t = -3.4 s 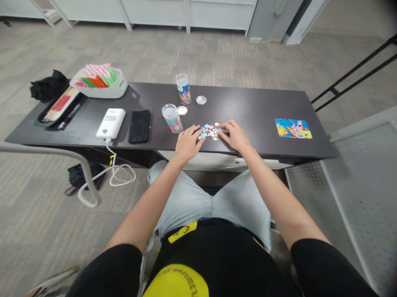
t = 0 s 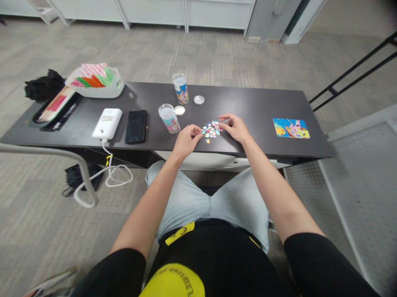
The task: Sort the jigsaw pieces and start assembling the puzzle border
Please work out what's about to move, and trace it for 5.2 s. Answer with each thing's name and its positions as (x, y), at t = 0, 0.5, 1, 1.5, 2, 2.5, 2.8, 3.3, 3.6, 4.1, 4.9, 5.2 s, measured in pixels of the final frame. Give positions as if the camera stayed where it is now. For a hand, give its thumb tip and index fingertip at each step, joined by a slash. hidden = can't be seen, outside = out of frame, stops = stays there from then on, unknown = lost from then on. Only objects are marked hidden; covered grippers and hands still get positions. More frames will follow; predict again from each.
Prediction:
left hand: (199, 135)/(200, 134) (212, 140)/(205, 130) (210, 136)/(206, 130) (206, 139)/(203, 129) (205, 137)/(203, 134) (204, 138)/(202, 133) (204, 137)/(203, 133) (201, 123)/(200, 119) (169, 112)/(166, 105) (168, 115)/(166, 106) (200, 138)/(200, 135) (201, 138)/(202, 137)
right hand: (216, 126)/(217, 121) (215, 128)/(215, 125) (215, 127)/(217, 127) (215, 136)/(215, 126) (216, 133)/(218, 129) (216, 133)/(218, 128) (216, 133)/(218, 128) (216, 133)/(218, 128) (216, 132)/(219, 126) (216, 132)/(219, 127) (223, 133)/(224, 127) (223, 132)/(224, 131)

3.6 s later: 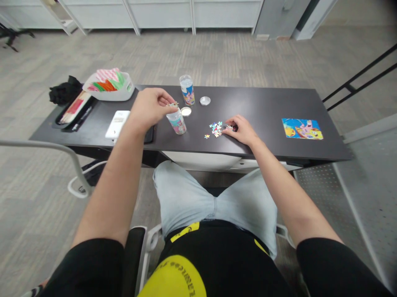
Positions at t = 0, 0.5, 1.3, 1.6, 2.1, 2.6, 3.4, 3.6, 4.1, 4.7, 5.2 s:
left hand: (176, 113)/(173, 106) (174, 116)/(173, 107) (206, 138)/(206, 136) (207, 138)/(208, 137) (218, 138)/(214, 123) (216, 136)/(214, 129) (213, 128)/(212, 127) (187, 114)/(185, 111) (168, 111)/(169, 108) (171, 107)/(175, 103) (213, 150)/(215, 141)

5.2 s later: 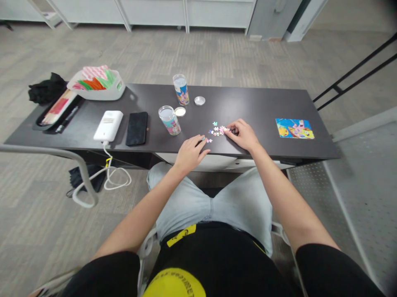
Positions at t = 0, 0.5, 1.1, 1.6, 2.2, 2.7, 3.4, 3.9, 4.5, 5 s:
loose pastel jigsaw pieces: (216, 130) (216, 130) (216, 130) (216, 130) (216, 130) (218, 130) (211, 141) (213, 144) stops
left hand: (209, 151)/(211, 142) (206, 154)/(208, 147) (212, 151)/(214, 148) (184, 127)/(187, 125) (192, 121)/(195, 116) (236, 150)/(232, 132) (217, 154)/(225, 156) (213, 146)/(217, 144) (165, 90)/(164, 89) (166, 96)/(165, 96)
right hand: (226, 132)/(226, 131) (226, 132)/(227, 130) (225, 132)/(227, 131) (225, 133)/(227, 131) (228, 128)/(228, 130) (235, 118)/(233, 122) (230, 121)/(232, 125) stops

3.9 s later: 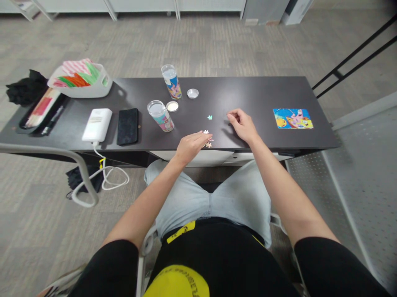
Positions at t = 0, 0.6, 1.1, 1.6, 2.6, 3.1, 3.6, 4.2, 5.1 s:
left hand: (208, 141)/(212, 139) (149, 83)/(150, 82) (153, 90)/(152, 90) (155, 95)/(155, 95) (209, 153)/(212, 146) (207, 151)/(210, 152) (178, 120)/(176, 121) (151, 99)/(149, 98) (193, 133)/(195, 124)

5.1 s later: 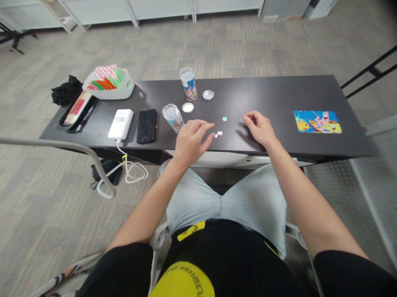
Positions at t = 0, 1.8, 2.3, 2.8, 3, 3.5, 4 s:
clear tube with pastel label: (173, 118) (173, 118) (173, 118) (173, 118) (173, 118) (164, 109) (164, 109)
blue SpongeBob jigsaw puzzle: (318, 122) (318, 122) (318, 122) (318, 122) (318, 122) (318, 117) (285, 116)
left hand: (208, 133)/(209, 125) (196, 114)/(199, 110) unknown
right hand: (240, 119)/(244, 121) (239, 117)/(243, 122) (239, 115)/(243, 121) (238, 118)/(243, 123) (239, 118)/(242, 123) (295, 116)/(300, 106) (271, 121)/(279, 114)

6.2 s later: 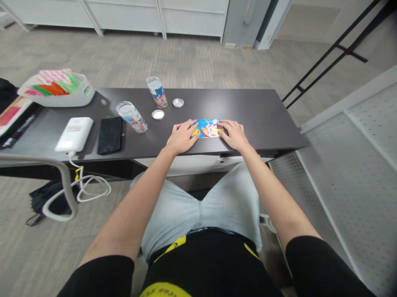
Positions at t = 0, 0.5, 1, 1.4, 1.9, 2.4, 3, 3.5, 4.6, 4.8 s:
blue SpongeBob jigsaw puzzle: (208, 129) (207, 129) (207, 129) (208, 126) (209, 115) (211, 108) (210, 109) (211, 109) (210, 104) (209, 106)
left hand: (197, 134)/(200, 125) (198, 135)/(199, 125) (198, 136)/(198, 124) (195, 128)/(194, 118) (198, 115)/(196, 107) (208, 127)/(201, 108) (207, 126)/(203, 107) (208, 125)/(206, 107) (211, 124)/(209, 100) (210, 121)/(209, 110)
right hand: (219, 131)/(215, 126) (219, 131)/(216, 125) (219, 131)/(215, 126) (218, 126)/(215, 121) (219, 112)/(217, 109) (214, 125)/(214, 109) (215, 127)/(213, 109) (214, 127)/(210, 105) (208, 117)/(205, 95) (211, 112)/(207, 94)

